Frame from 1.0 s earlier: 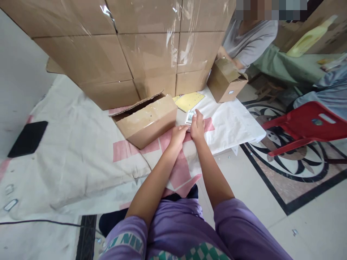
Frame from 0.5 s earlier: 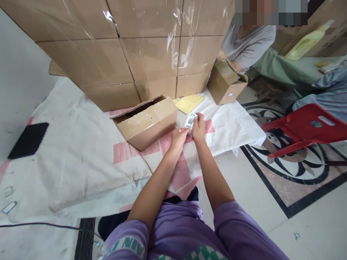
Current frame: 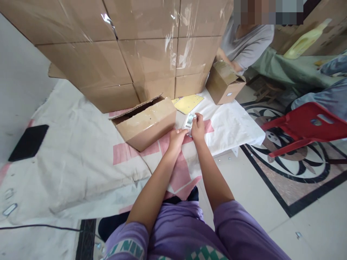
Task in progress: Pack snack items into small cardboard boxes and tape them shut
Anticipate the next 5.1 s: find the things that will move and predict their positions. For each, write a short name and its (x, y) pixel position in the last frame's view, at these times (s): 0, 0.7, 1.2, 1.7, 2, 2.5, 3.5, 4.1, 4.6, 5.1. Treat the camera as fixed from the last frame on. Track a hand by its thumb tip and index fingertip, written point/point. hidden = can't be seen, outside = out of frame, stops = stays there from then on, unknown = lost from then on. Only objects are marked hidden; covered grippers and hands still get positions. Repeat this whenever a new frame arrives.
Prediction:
piece of clear tape: hidden hidden hidden hidden (182, 134) (179, 134) (165, 142) (162, 146) (160, 141) (158, 143)
right hand: (194, 118)/(194, 114) (195, 118)/(193, 114) (195, 119)/(193, 115) (198, 122)/(196, 117) (188, 129)/(184, 129) (189, 130)/(189, 133) (162, 151)/(163, 149) (158, 152)/(161, 152) (160, 145)/(160, 140) (160, 146)/(160, 152)

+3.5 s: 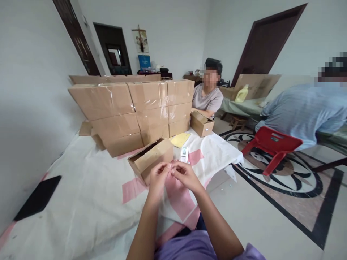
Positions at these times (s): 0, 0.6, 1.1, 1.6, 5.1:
piece of clear tape: (171, 166) (169, 169) (167, 166) (167, 168) (139, 193)
left hand: (171, 165)/(171, 168) (169, 165)/(169, 168) (166, 162)/(166, 166) (167, 164)/(166, 168) (133, 182)/(143, 187)
right hand: (170, 172)/(170, 172) (168, 172)/(169, 174) (168, 169)/(167, 167) (168, 170)/(168, 175) (143, 195)/(139, 198)

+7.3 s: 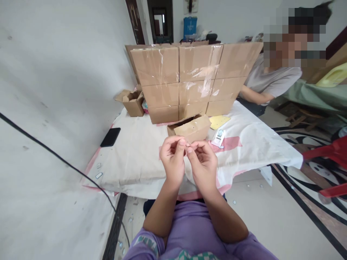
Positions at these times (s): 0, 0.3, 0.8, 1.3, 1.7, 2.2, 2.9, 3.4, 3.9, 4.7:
small cardboard box with taped flaps: (190, 129) (190, 129) (190, 129) (186, 134) (184, 135) (188, 132) (184, 133) (185, 132) (186, 131) (187, 131)
piece of clear tape: (186, 145) (186, 146) (157, 139) (174, 131) (182, 128) (180, 125) (173, 127) (173, 128) (173, 127) (176, 124)
left hand: (183, 140)/(182, 140) (182, 140)/(182, 140) (156, 131)/(155, 134) (173, 125)/(171, 127) (184, 122)/(181, 123) (179, 125)/(181, 122) (177, 138)/(172, 130) (178, 139)/(173, 131) (177, 139)/(174, 132) (178, 138)/(176, 132)
right hand: (188, 148)/(190, 149) (188, 146)/(190, 152) (199, 131)/(199, 120) (181, 125)/(181, 122) (186, 122)/(184, 121) (179, 121)/(181, 126) (173, 126)/(175, 127) (174, 127)/(175, 130) (175, 126)/(177, 129) (176, 125)/(177, 122)

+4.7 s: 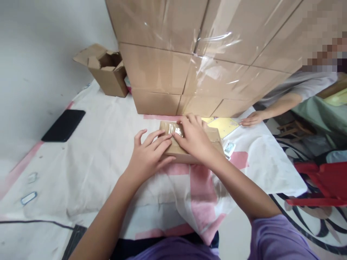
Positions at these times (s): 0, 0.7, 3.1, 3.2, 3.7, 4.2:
small cardboard box with taped flaps: (190, 143) (185, 145) (167, 142) (167, 142) (162, 148) (157, 144)
left hand: (174, 156)/(173, 145) (161, 161)/(149, 139) (147, 143)/(143, 148) (148, 143)/(143, 147) (153, 144)/(150, 144) unknown
right hand: (175, 132)/(176, 126) (256, 129)/(252, 129) (212, 157)/(211, 157) (212, 158)/(210, 157) (209, 169)/(208, 165) (190, 169)/(203, 160)

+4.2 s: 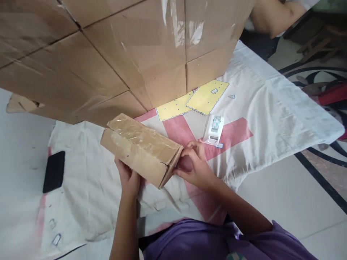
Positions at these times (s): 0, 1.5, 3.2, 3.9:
small cardboard box with taped flaps: (141, 150) (152, 137) (265, 66) (265, 66)
open cardboard box with torn flaps: (24, 105) (24, 105) (24, 105) (41, 98)
small white label sticker: hidden (167, 191) (294, 91) hidden
right hand: (174, 170)/(182, 156) (170, 175)/(165, 156) (256, 144)/(256, 142) (73, 117)/(77, 100)

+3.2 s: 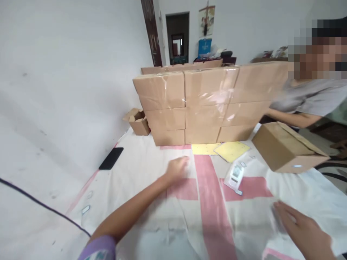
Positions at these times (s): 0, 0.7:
left hand: (187, 163)/(189, 161) (138, 123)/(133, 122)
right hand: (274, 203)/(274, 203) (143, 132)/(149, 124)

